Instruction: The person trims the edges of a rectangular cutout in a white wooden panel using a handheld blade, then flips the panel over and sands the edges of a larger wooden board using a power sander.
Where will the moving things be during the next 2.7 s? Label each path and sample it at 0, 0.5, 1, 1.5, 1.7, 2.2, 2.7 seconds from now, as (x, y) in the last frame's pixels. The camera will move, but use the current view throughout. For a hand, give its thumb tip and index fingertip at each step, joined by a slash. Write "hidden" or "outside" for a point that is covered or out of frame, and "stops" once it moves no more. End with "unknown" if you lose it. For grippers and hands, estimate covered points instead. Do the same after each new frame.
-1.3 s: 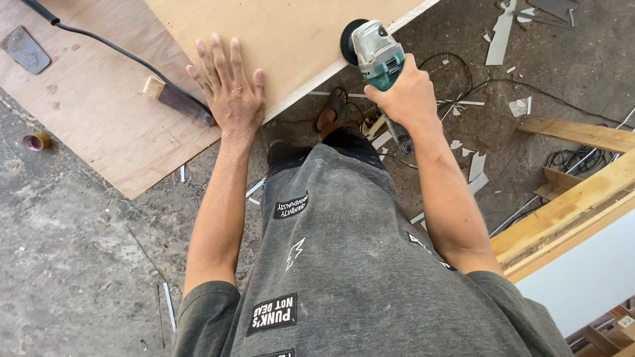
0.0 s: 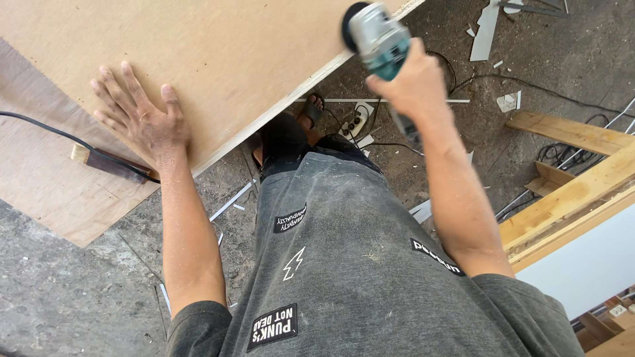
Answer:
teal and silver power sander: (383, 50) (392, 54) (356, 92) (379, 81) (370, 85) (357, 88) (443, 38)
left hand: (167, 86)/(123, 64) (159, 94)/(115, 75) (146, 123)/(106, 106) (243, 117)/(214, 85) (274, 119)/(244, 86) (280, 116)/(246, 81) (291, 123)/(256, 81)
right hand: (369, 84)/(401, 58) (376, 88)/(411, 65) (347, 121)/(376, 102) (370, 112)/(400, 85) (360, 114)/(393, 93) (353, 115)/(384, 89) (423, 69)/(453, 49)

